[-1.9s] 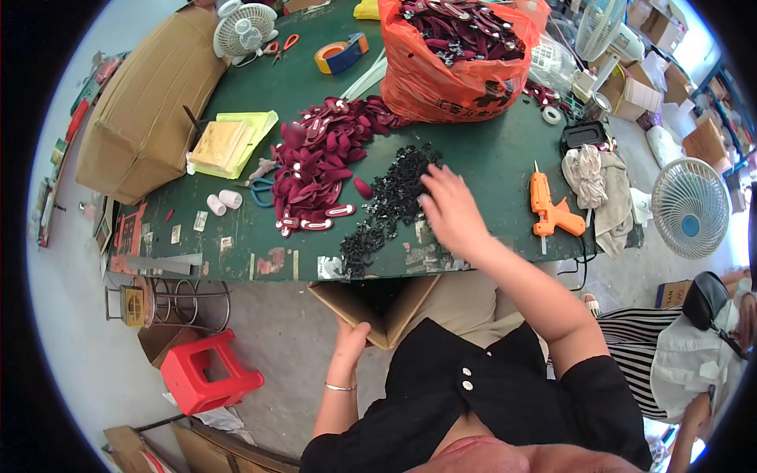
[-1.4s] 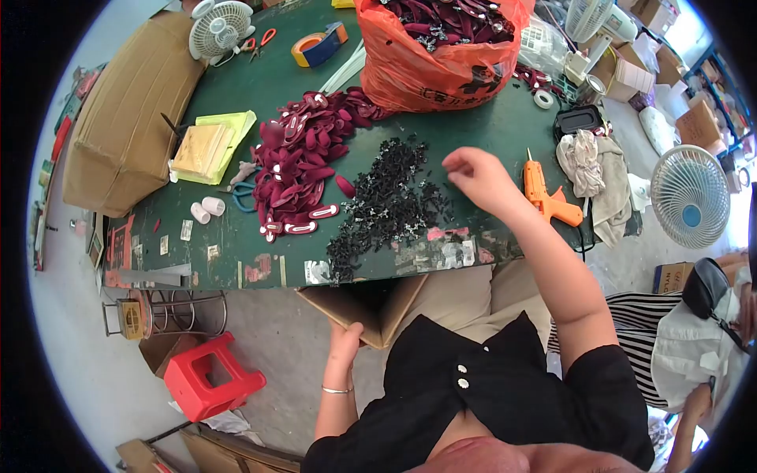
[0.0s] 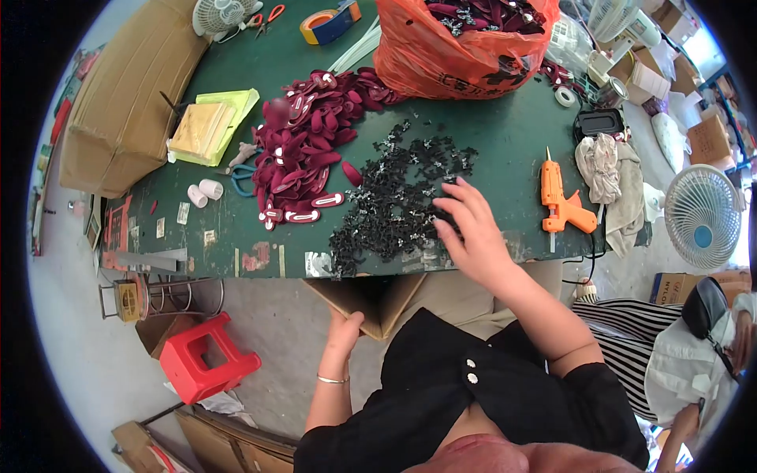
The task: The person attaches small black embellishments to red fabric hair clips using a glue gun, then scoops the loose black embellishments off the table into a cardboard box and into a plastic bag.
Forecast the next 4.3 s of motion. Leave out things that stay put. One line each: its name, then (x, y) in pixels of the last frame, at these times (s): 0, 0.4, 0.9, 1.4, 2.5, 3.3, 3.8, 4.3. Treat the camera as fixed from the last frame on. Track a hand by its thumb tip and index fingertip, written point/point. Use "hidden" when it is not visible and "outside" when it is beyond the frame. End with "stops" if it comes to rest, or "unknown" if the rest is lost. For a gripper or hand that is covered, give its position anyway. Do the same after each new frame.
pile of small black embellishments: (395, 203) (387, 197) (389, 192) (375, 210) (346, 257) (355, 246) (356, 246) (344, 284)
left hand: (359, 316)/(343, 287) (359, 321)/(342, 292) (361, 320)/(343, 294) (357, 318)/(340, 292) (361, 322)/(334, 298) (361, 321)/(332, 299) (360, 321)/(330, 298) (361, 324)/(339, 298)
right hand: (441, 225)/(442, 203) (382, 274)/(387, 265) (459, 154)/(463, 138) (380, 169)/(372, 152) (353, 254)/(349, 250) (375, 193)/(348, 186) (375, 204)/(350, 203) (331, 272)/(321, 261)

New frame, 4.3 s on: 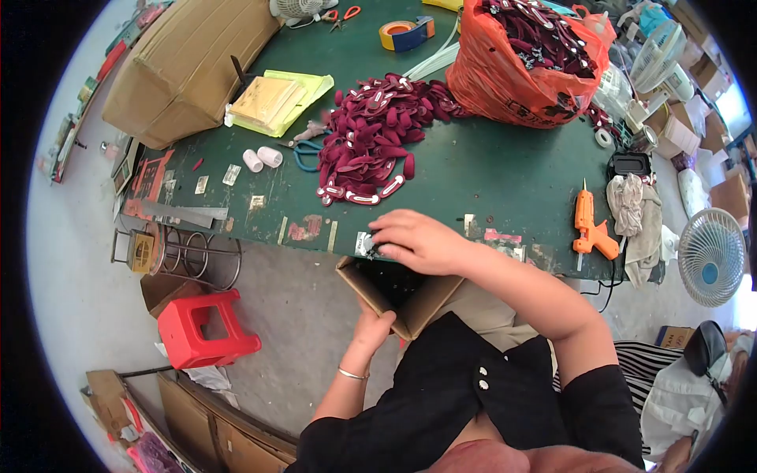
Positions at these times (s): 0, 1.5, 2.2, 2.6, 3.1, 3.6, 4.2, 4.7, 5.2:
small open cardboard box: (400, 293) (404, 293) (390, 291) (396, 294) (397, 288) (370, 291) (309, 298) (299, 268) (334, 267)
pile of small black embellishments: (393, 265) (396, 280) (380, 278) (394, 284) (394, 283) (358, 298) (327, 310) (313, 273) hidden
left hand: (388, 315)/(371, 287) (389, 312)/(372, 285) (386, 310)/(369, 279) (383, 313)/(362, 290) (382, 312)/(371, 284) (375, 321)/(358, 297) (324, 325)/(310, 321) (310, 286)/(302, 282) (352, 297)/(352, 294)
right hand: (386, 249)/(378, 237) (439, 235)/(449, 175) (415, 290)/(410, 224) (434, 209)/(454, 161) (475, 237)/(498, 193) (388, 334)/(377, 286) (498, 292)/(489, 286) (574, 316)/(571, 311) (576, 320)/(571, 323)

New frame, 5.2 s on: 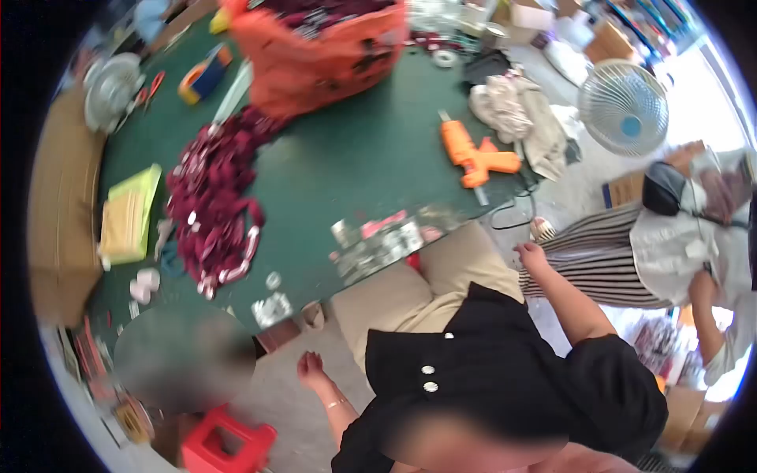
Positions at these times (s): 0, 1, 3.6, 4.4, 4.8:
clear plastic bag: hidden (505, 231) (558, 249) (551, 262) (551, 271)
left hand: (304, 353)/(302, 350) (403, 300)/(396, 286) (558, 260)/(567, 260) (525, 232)/(527, 234) (508, 237)/(505, 233)
right hand: (516, 245)/(513, 249) (519, 223)/(515, 220) (696, 285)/(697, 288) (576, 281)/(577, 275) (514, 279)/(515, 267)

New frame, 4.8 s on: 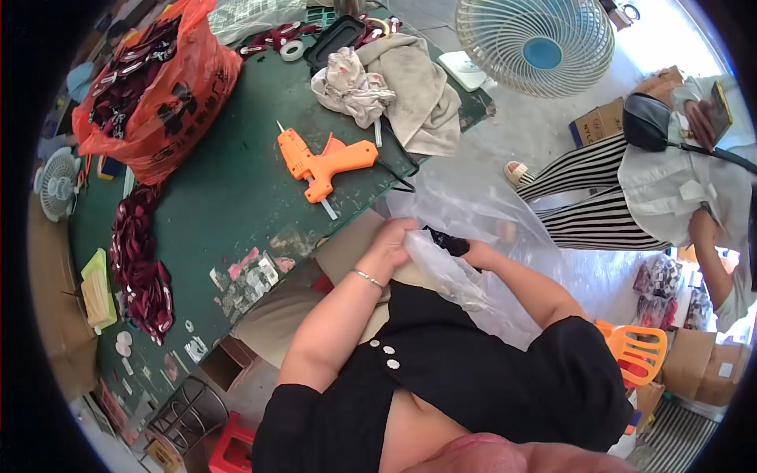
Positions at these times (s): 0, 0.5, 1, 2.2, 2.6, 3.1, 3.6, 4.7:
clear plastic bag: (479, 254) (483, 254) (478, 258) (475, 258) (470, 249) (471, 248) (513, 234) (493, 211)
handful of black embellishments: (451, 244) (500, 251) (492, 221) (234, 197) stops
left hand: (417, 225)/(414, 221) (422, 228)/(427, 212) (424, 230)/(431, 209) (422, 233)/(426, 222) (422, 235)/(425, 213) (428, 238)/(436, 219) (475, 280)/(487, 243) (442, 228)/(411, 192)
right hand: (455, 259)/(456, 243) (501, 263)/(488, 239) (500, 247)/(462, 202) (417, 283)/(403, 276) (417, 286)/(412, 278) (469, 244)/(465, 238) (505, 227)/(500, 215) (450, 221)/(453, 206)

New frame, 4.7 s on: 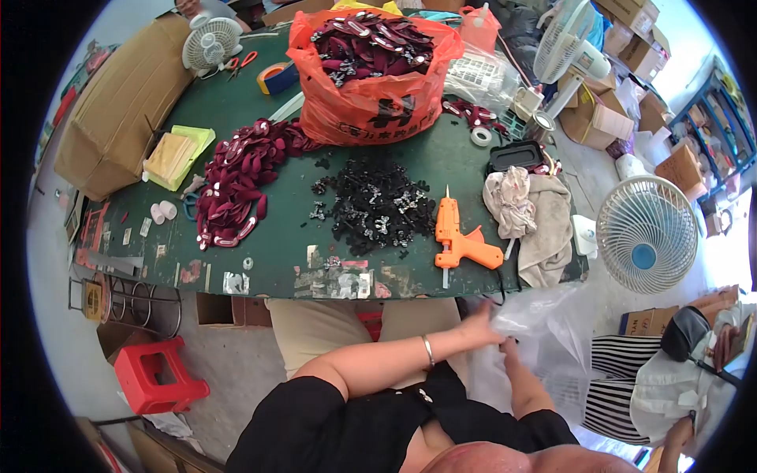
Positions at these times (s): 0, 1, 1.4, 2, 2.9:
clear plastic bag: (538, 352) (514, 347) (514, 348) (508, 347) (444, 363)
handful of black embellishments: hidden (511, 349) (522, 353) (564, 359) (351, 192)
left hand: (501, 341)/(496, 301) (489, 326)/(480, 287) (488, 325)/(480, 288) (489, 329)/(484, 292) (365, 302)/(360, 274)
right hand: (495, 341)/(505, 330) (507, 350)/(524, 337) (519, 353)/(536, 342) (556, 365)/(570, 339) (342, 224)/(352, 164)

